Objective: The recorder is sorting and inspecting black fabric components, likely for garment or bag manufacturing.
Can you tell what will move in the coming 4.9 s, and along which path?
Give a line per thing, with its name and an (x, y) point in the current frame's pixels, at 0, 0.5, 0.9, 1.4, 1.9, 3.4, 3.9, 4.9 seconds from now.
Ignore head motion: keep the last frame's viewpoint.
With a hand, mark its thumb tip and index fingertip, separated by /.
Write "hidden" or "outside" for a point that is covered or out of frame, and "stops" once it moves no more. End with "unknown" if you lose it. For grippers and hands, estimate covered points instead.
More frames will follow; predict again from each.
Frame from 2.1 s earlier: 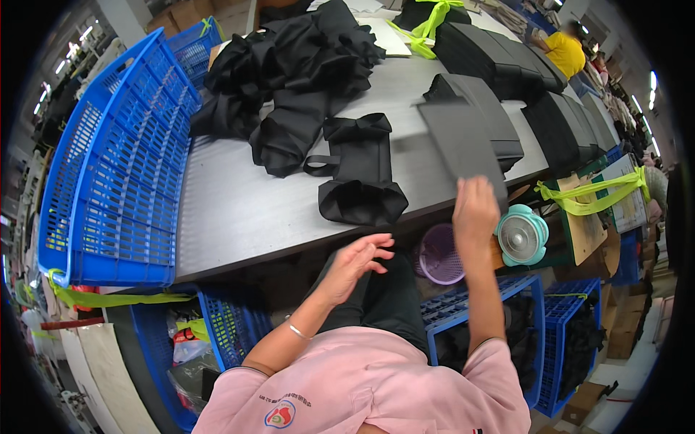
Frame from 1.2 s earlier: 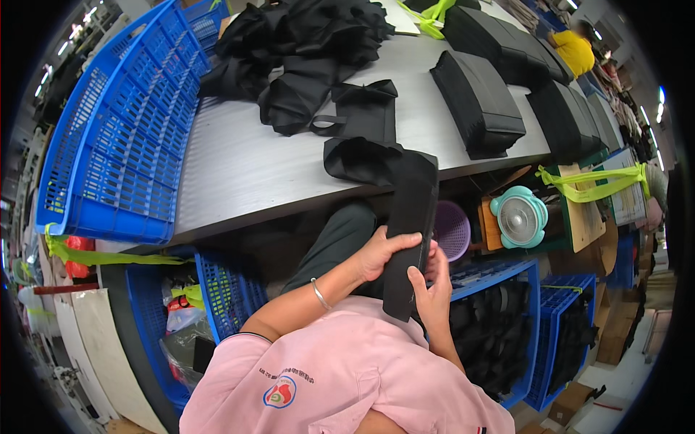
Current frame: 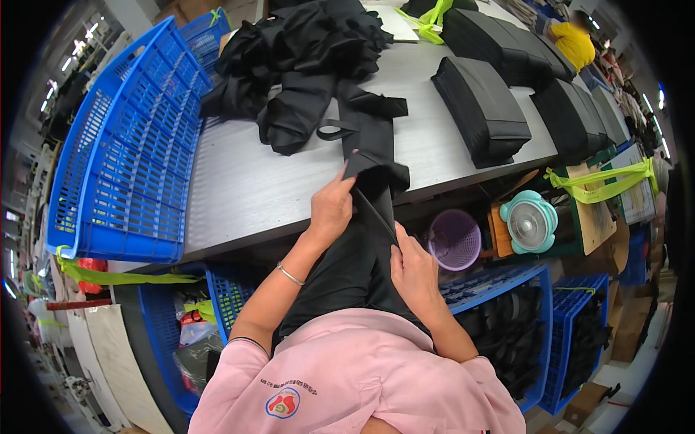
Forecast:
flat black stiff panel: (378, 215) (394, 245) (405, 264) hidden hidden hidden hidden hidden
black fabric sleeve with loop: (369, 139) (407, 178) (410, 184) (401, 191) (400, 192) (376, 182) (361, 209) (523, 371)
left hand: (341, 189)/(351, 173) (385, 264)/(401, 239) (382, 251)/(388, 238) (385, 259)/(388, 231) (390, 262)/(388, 225) (338, 238)/(335, 226) (341, 236)/(344, 227) (377, 341)/(382, 338)
right hand: (397, 248)/(399, 222) (408, 214)/(409, 199) (418, 216)/(413, 203) (416, 221)/(406, 209) (410, 220)/(394, 212) (352, 241)/(355, 228) (404, 275)/(409, 269) (519, 389)/(515, 388)

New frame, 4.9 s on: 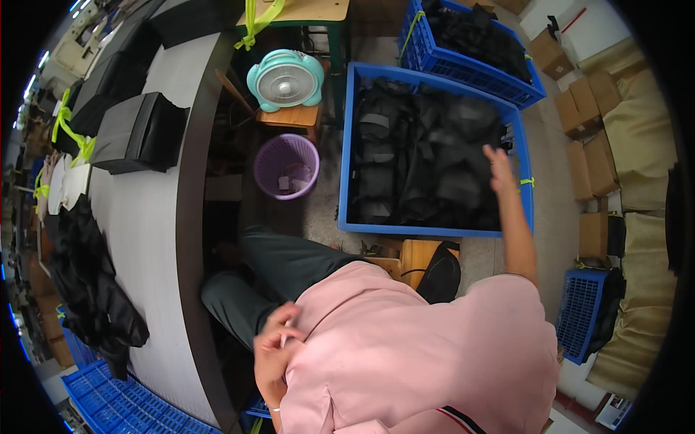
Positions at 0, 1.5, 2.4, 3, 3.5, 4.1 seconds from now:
black fabric sleeve with loop: (117, 315) (133, 305) (184, 287) (191, 324) (216, 320) (231, 331)
left hand: (298, 341)/(299, 334) (145, 310)/(144, 307) (179, 312)/(178, 305) (137, 324)/(139, 319) (180, 328)/(176, 327) (233, 348)/(230, 326)
right hand: (485, 144)/(485, 146) (194, 317)/(179, 319) (178, 282)/(171, 287) (250, 319)/(244, 314) (206, 282)/(198, 281) (189, 310)/(197, 312)

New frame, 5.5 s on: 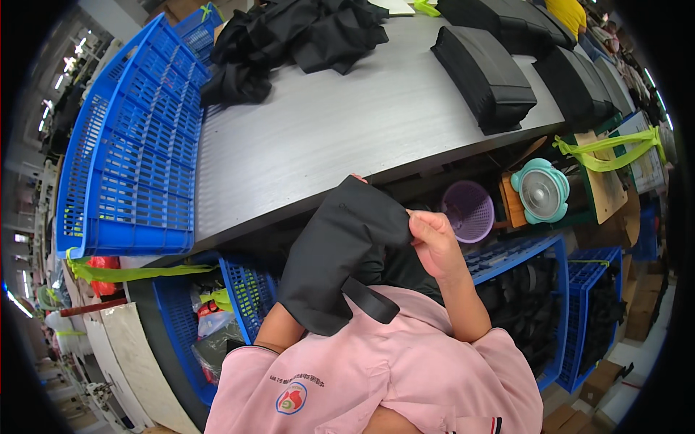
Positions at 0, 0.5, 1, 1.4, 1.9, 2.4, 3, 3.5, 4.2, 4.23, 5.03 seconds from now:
black fabric sleeve with loop: (342, 250) (345, 225) (330, 216) (354, 140) (354, 145) (346, 146) (347, 126) stops
flat black stiff panel: (494, 65) (494, 65) (494, 65) (494, 65) (494, 65) (494, 65) (494, 65) (489, 60) (435, 201) (434, 206) (406, 223)
left hand: (338, 199)/(352, 192) (340, 217)/(354, 210) (305, 220)/(321, 215) (337, 196)/(342, 186) (319, 157)/(333, 155) (361, 191)/(360, 178) (320, 177)/(306, 149) (323, 177)/(301, 148) (413, 202)/(442, 210) (413, 204)/(444, 214) (416, 229)/(426, 206)
right hand: (407, 220)/(396, 229) (412, 202)/(422, 178) (402, 224)/(410, 220) (412, 104)/(412, 99) (370, 190)/(374, 179) (382, 174)/(387, 152) (404, 144)/(397, 123) (482, 74)/(492, 69) (428, 239)/(431, 237) (427, 247)/(430, 247) (437, 261)/(443, 248)

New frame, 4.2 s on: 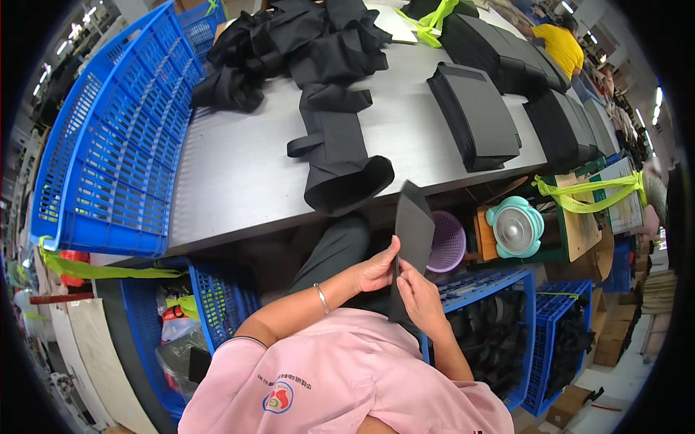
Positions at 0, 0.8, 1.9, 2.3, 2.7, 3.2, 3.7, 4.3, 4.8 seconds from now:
black fabric sleeve with loop: (338, 148) (338, 148) (358, 175) (382, 171) (383, 180) (379, 184) (388, 167) (372, 166) (356, 178)
flat black stiff panel: (413, 239) (384, 253) (380, 253) (379, 253) hidden hidden hidden hidden hidden
left hand: (392, 235)/(421, 246) (394, 261)/(406, 239) (375, 261)/(398, 256) (362, 248)/(348, 204) (361, 251)/(377, 212) (363, 252)/(373, 211) (354, 246)/(346, 206) (336, 233)/(343, 220) (347, 243)/(353, 237)
right hand: (402, 278)/(404, 278) (411, 292)/(418, 281) (367, 230)/(369, 230) (390, 199)/(383, 187) (402, 205)/(392, 195) (399, 205)/(385, 197) (396, 192)/(381, 182) (349, 216)/(352, 197) (339, 226)/(338, 210)

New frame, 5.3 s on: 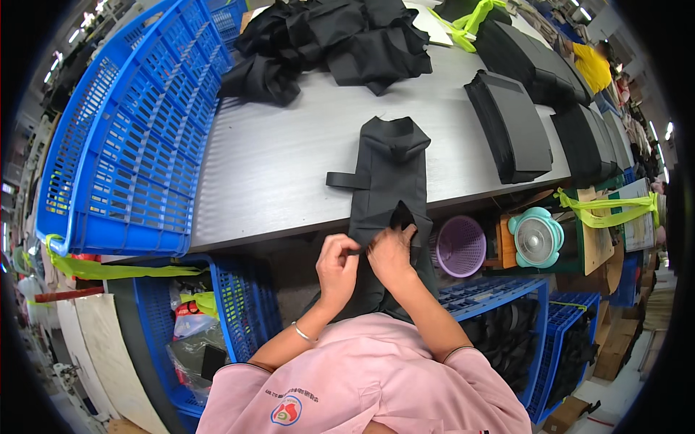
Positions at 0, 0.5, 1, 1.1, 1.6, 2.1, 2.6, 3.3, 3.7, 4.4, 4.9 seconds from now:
black fabric sleeve with loop: (390, 184) (375, 221) (389, 256) (390, 265) (377, 251) (365, 225) (429, 261) hidden hidden hidden hidden
black fabric sleeve with loop: (379, 59) (379, 59) (379, 59) (379, 59) (379, 59) (379, 59) (379, 59) (379, 59) (379, 59) (382, 147) (384, 169)
left hand: (355, 252)/(354, 249) (366, 239)/(358, 222) (363, 244)/(372, 239) (366, 245)/(375, 238) (365, 249)/(368, 242) (361, 255)/(364, 249) (414, 280)/(416, 265) (393, 278)/(397, 267) (389, 278)/(400, 268) (381, 222)/(373, 193) (399, 231)/(402, 226)
right hand: (373, 242)/(377, 239) (399, 289)/(395, 287) (420, 258)/(419, 262) (413, 267)/(410, 266) (396, 255)/(390, 253) (405, 272)/(406, 272) (437, 304)/(439, 291) (507, 363)/(504, 362) (446, 187)/(448, 174) (376, 204)/(379, 197) (383, 239)/(383, 232)

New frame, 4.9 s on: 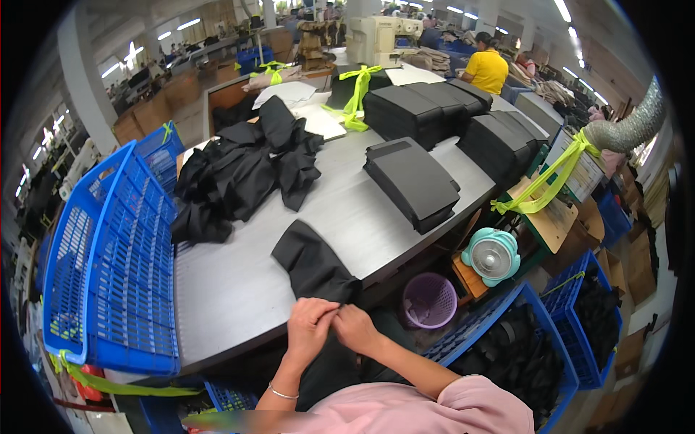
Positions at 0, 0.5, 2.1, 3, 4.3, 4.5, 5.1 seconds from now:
black fabric sleeve with loop: (315, 266) (366, 307) (335, 341) (310, 350) (316, 338) (316, 344) (300, 262)
left hand: (335, 311)/(336, 306) (398, 372)/(399, 368) (321, 308)/(323, 310) (296, 281)/(303, 279) (327, 347)/(319, 327) (334, 341)/(331, 320) (290, 318)/(294, 308)
right hand: (332, 321)/(330, 316) (326, 282)/(324, 274) (334, 310)/(335, 303) (339, 326)/(338, 326) (362, 286)/(357, 272) (338, 320)/(335, 303) (337, 234)/(338, 225)

